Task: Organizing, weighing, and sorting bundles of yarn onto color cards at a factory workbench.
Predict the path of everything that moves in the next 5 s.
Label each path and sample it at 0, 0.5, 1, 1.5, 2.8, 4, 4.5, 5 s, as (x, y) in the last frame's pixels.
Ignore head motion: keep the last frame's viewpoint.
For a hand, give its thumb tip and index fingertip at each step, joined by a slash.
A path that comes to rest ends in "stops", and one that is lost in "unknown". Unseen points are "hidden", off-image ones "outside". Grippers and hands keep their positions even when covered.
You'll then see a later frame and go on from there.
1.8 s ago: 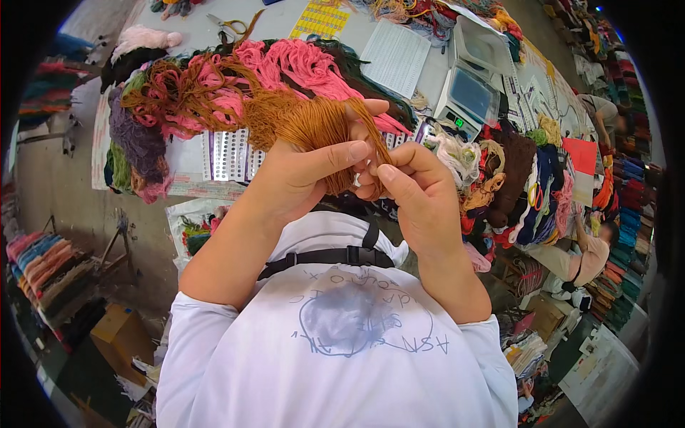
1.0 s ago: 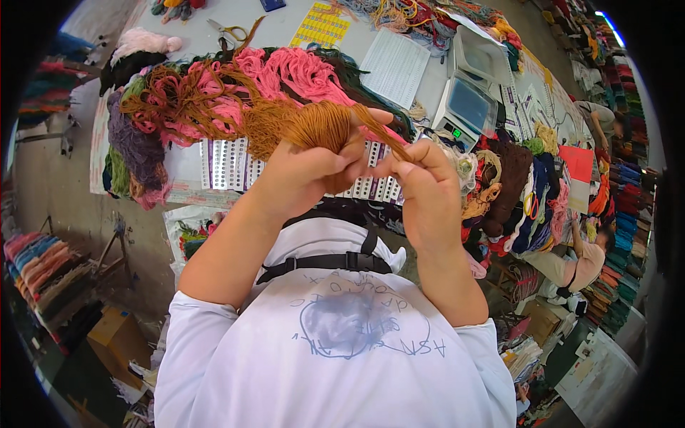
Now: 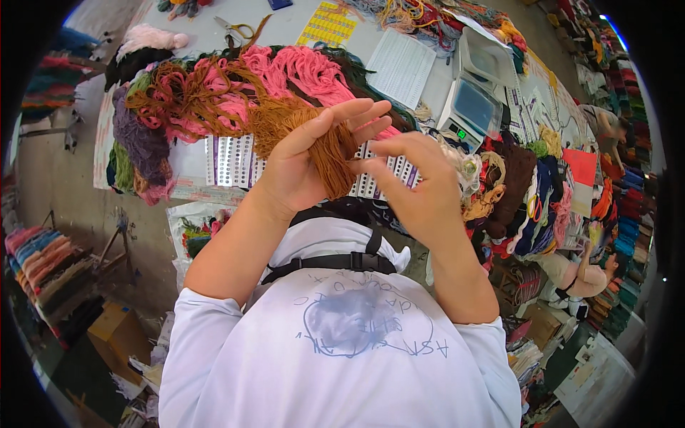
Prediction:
large golden-brown yarn bundle: (316, 139) (317, 128) (314, 131) (191, 144) (358, 97) (367, 113) (334, 126) (324, 132)
thin bunch of brown yarn strands: hidden (364, 147) (423, 146) (497, 213) (463, 110) (469, 100) (389, 126) (389, 136)
left hand: (322, 106)/(365, 92) (353, 140)/(378, 116) (299, 166)/(315, 178) (72, 119)/(70, 123) (334, 93)/(341, 106) (393, 127)/(401, 134) (396, 152)/(388, 102) (381, 159)/(384, 107)
right hand: (373, 166)/(380, 148) (375, 165)/(375, 164) (465, 156)/(459, 158) (559, 228)/(556, 227) (477, 149)/(470, 150) (451, 122)/(446, 121) (403, 164)/(390, 161) (408, 171)/(395, 169)

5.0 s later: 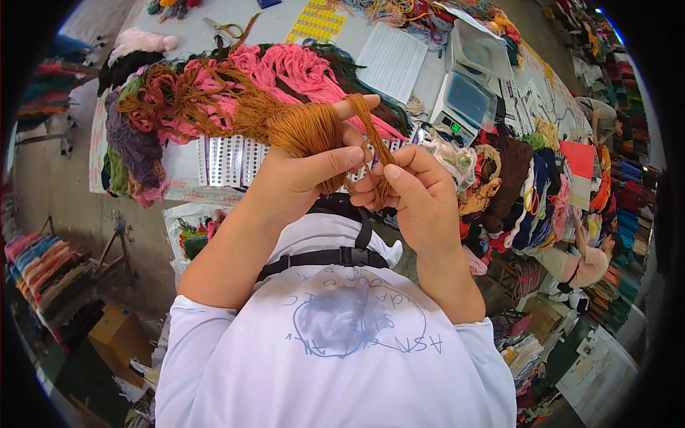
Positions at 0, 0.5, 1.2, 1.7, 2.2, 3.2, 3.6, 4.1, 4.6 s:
large golden-brown yarn bundle: (303, 129) (311, 134) (319, 130) (239, 133) (156, 159) (274, 145) (291, 137) (286, 119) (290, 108)
thin bunch of brown yarn strands: (371, 132) (374, 136) (389, 133) (468, 148) (506, 222) hidden hidden hidden hidden
thin bunch of brown yarn strands: hidden hidden hidden hidden hidden hidden hidden (331, 128) (347, 118)
left hand: (361, 155)/(366, 101) (373, 162)/(377, 105) (376, 148)/(381, 102) (164, 123)/(166, 128) (82, 160)/(80, 162) (227, 109)/(275, 99) (255, 101)/(335, 105) (335, 139)/(350, 115) (317, 136)/(359, 107)
right hand: (392, 167)/(379, 165) (387, 174)/(374, 171) (406, 161)/(397, 165) (570, 179)/(567, 170) (595, 234)/(593, 228) (316, 142)/(321, 146) (335, 149)/(338, 134) (347, 146)/(347, 141) (365, 135)/(360, 135)

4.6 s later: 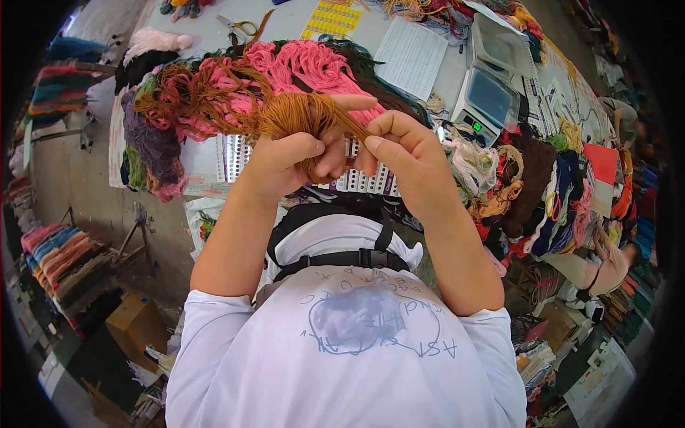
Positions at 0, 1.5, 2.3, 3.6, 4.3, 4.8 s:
large golden-brown yarn bundle: (291, 117) (333, 108) (360, 101) (354, 126) (322, 147) (319, 145)
thin bunch of brown yarn strands: (351, 125) (576, 113) (480, 96) (412, 139) (390, 155) (389, 151)
left hand: (318, 146)/(365, 112) (258, 74)/(270, 91) (327, 87)/(339, 99) (406, 134)/(413, 120) (382, 173)/(396, 126) (376, 171)/(389, 126)

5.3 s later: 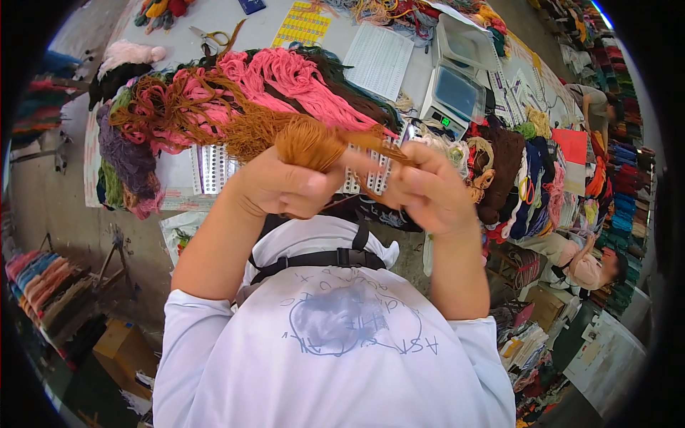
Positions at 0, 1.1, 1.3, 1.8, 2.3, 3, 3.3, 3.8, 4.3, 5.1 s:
large golden-brown yarn bundle: (302, 141) (255, 157) (259, 161) (280, 150) (264, 135) (267, 154) (233, 162) (216, 103) (338, 103) (347, 110)
thin bunch of brown yarn strands: (380, 148) (358, 105) hidden hidden hidden hidden hidden hidden hidden hidden
thin bunch of brown yarn strands: hidden hidden hidden hidden (323, 143) (439, 118) (474, 176) (537, 161) (494, 87) (453, 96)
left hand: (316, 171)/(361, 158) (242, 119)/(292, 107) (245, 114)/(302, 108) (279, 103)/(348, 109) (310, 162)/(333, 124) (175, 152)/(180, 166) (67, 149)/(68, 147) (144, 85)/(156, 82) (304, 98)/(314, 114) (318, 102)/(327, 110)
right hand: (417, 163)/(410, 159) (383, 101)/(369, 101) (323, 155)/(321, 142) (318, 168)/(321, 158) (339, 155)/(338, 149) (501, 130)/(493, 126) (537, 194)/(535, 193) (595, 158)/(590, 155) (543, 86)/(540, 85) (467, 131)/(463, 133)

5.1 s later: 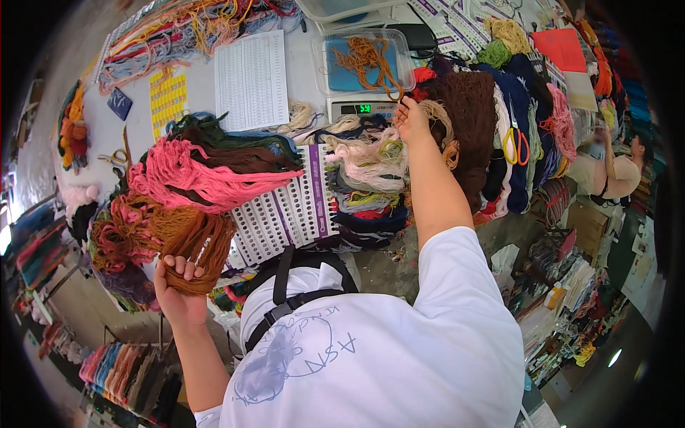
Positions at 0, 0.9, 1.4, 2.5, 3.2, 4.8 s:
large golden-brown yarn bundle: (193, 235) (157, 285) (143, 326) (147, 346) (145, 343) (138, 288)
thin bunch of brown yarn strands: (367, 61) (331, 83) (165, 316) hidden hidden hidden
thin bunch of brown yarn strands: hidden hidden hidden hidden (153, 340) (476, 176)
left hand: (162, 260)/(170, 265) (160, 283)/(172, 279) (143, 326)/(152, 300) (131, 331)/(123, 333) (124, 342)/(136, 308) (83, 318)/(78, 313)
right hand: (405, 97)/(402, 100) (353, 87)/(353, 88) (164, 328)/(169, 319) (137, 320)/(148, 311) (165, 340)/(159, 334) (573, 150)/(568, 150)

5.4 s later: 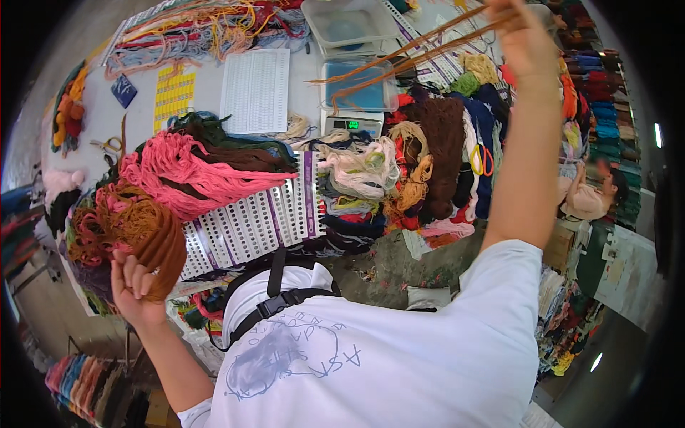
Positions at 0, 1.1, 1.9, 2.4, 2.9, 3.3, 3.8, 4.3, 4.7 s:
large golden-brown yarn bundle: (155, 233) (184, 214) (150, 276) (131, 308) (123, 315) (123, 310) (121, 303) (141, 311) (136, 321)
thin bunch of brown yarn strands: (407, 56) (351, 86) (191, 244) (158, 288) (148, 297) (145, 298) (140, 298) (190, 223) hidden
left hand: (114, 260)/(117, 251) (150, 244)/(158, 243) (153, 265)/(174, 233) (134, 305)/(148, 282) (128, 317)/(136, 292) (126, 311)/(137, 288) (120, 301)/(130, 276) (121, 291)/(116, 279) (116, 301)/(112, 292)
right hand: (517, 8)/(508, 3) (387, 117)/(382, 120) (182, 274)/(183, 264) (153, 304)/(155, 299) (149, 311)/(146, 305) (143, 306)/(145, 305) (141, 308)/(145, 306) (161, 154)/(162, 162) (153, 312)/(159, 301)

